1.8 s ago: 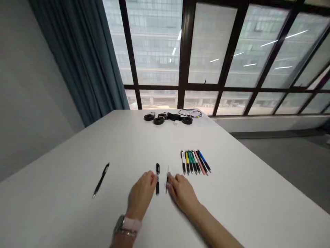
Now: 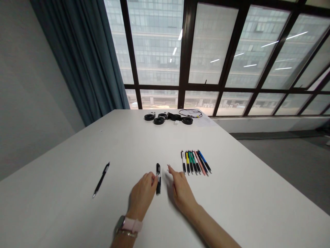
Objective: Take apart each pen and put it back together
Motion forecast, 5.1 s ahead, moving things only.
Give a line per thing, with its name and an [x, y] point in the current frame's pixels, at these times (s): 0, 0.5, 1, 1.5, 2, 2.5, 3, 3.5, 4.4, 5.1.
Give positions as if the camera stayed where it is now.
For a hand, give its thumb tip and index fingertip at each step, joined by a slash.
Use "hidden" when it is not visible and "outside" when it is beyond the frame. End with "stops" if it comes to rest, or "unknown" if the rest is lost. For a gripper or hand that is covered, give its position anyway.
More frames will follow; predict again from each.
left hand: [155, 176]/[154, 182] [156, 178]/[154, 182] [155, 178]/[154, 182] [156, 178]/[154, 178] [155, 177]/[154, 178] [151, 172]/[148, 181] [149, 179]/[143, 190] [146, 179]/[141, 188] [147, 179]/[143, 188] [157, 183]/[154, 184]
right hand: [177, 186]/[167, 166] [169, 181]/[166, 178] [167, 184]/[163, 183] [168, 185]/[164, 183] [168, 186]/[164, 183] [184, 171]/[185, 183] [195, 167]/[195, 177] stops

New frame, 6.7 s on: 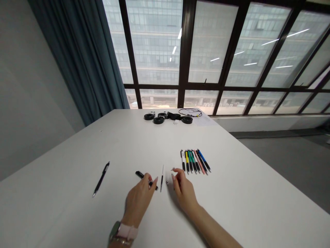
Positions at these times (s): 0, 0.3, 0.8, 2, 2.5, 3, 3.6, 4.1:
black pen barrel with cap: [147, 180] [147, 180] [145, 177] hidden [125, 171] [126, 170] [149, 177] [150, 177]
thin ink refill: [162, 179] [163, 179] [162, 173] [152, 179] [149, 179] [151, 179] hidden hidden
left hand: [155, 180]/[151, 183] [155, 180]/[149, 183] [147, 179]/[146, 175] unknown
right hand: [175, 177]/[172, 172] [167, 182]/[165, 174] [160, 186]/[157, 181] [157, 186]/[152, 179] [158, 187]/[152, 181] [161, 185]/[154, 180] [164, 177]/[162, 176] [170, 174]/[164, 173]

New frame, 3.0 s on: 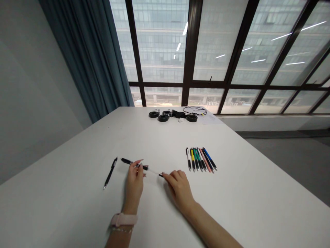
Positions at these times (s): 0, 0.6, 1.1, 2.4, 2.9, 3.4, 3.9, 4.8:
black pen barrel with cap: [135, 164] [157, 172] [158, 172] [155, 171] [151, 170] [149, 170] [149, 170] [152, 170]
left hand: [145, 164]/[143, 162] [166, 172]/[163, 173] [166, 171]/[163, 172] [163, 169]/[159, 170] [159, 167]/[155, 168] [157, 167]/[153, 168] [158, 167]/[154, 168] [161, 170]/[158, 170]
right hand: [168, 180]/[161, 175] [171, 173]/[169, 172] [177, 170]/[171, 168] [177, 169]/[172, 166] [173, 175]/[168, 172] [174, 169]/[171, 173] [173, 169]/[169, 168] [169, 171]/[170, 178]

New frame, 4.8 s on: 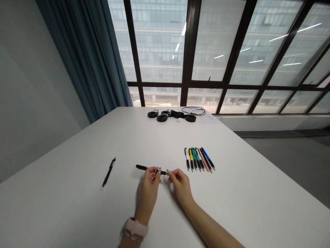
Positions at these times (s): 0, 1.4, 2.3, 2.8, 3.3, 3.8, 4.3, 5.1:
left hand: [161, 170]/[158, 171] [161, 170]/[148, 161] [157, 169]/[156, 167] [156, 169]/[155, 165] [163, 169]/[154, 166] [162, 170]/[155, 169] [163, 171]/[155, 171] [161, 171]/[156, 168]
right hand: [169, 171]/[169, 178] [167, 172]/[168, 177] [168, 172]/[165, 172] [168, 171]/[165, 173] [170, 171]/[167, 169] [170, 169]/[169, 176] [168, 170]/[167, 181] [166, 172]/[168, 183]

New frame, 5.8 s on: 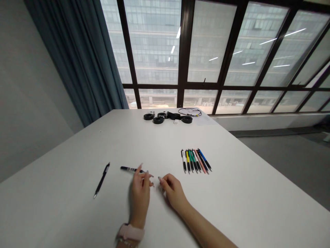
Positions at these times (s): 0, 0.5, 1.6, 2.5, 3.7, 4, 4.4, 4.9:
black pen barrel with cap: [132, 173] [124, 171] [141, 171] [140, 172] [147, 173] [146, 174] stops
small silver pen tip: [160, 180] [162, 178] [162, 178] [160, 177] [163, 178] [163, 177] [163, 177] [164, 174]
right hand: [160, 177]/[162, 186] [161, 175]/[163, 185] [162, 179]/[161, 178] [161, 180]/[160, 178] [163, 175]/[164, 183] [163, 175]/[164, 182] [162, 176]/[164, 178] [165, 173]/[164, 173]

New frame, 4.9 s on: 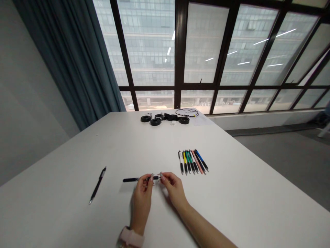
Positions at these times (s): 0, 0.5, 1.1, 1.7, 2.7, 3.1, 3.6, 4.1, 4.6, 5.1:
left hand: [152, 177]/[151, 176] [153, 177]/[146, 171] [153, 177]/[147, 178] [149, 178]/[148, 179] [151, 178]/[150, 179] [151, 178]/[150, 179] [150, 176]/[149, 178] [152, 177]/[147, 178] [154, 179]/[150, 179] [155, 180]/[151, 178]
right hand: [160, 176]/[160, 176] [161, 176]/[162, 179] [161, 174]/[164, 184] [162, 174]/[165, 185] [164, 171]/[164, 188] [165, 172]/[164, 187] [161, 176]/[162, 177] [161, 175]/[162, 180] [162, 174]/[163, 185] [165, 172]/[164, 189]

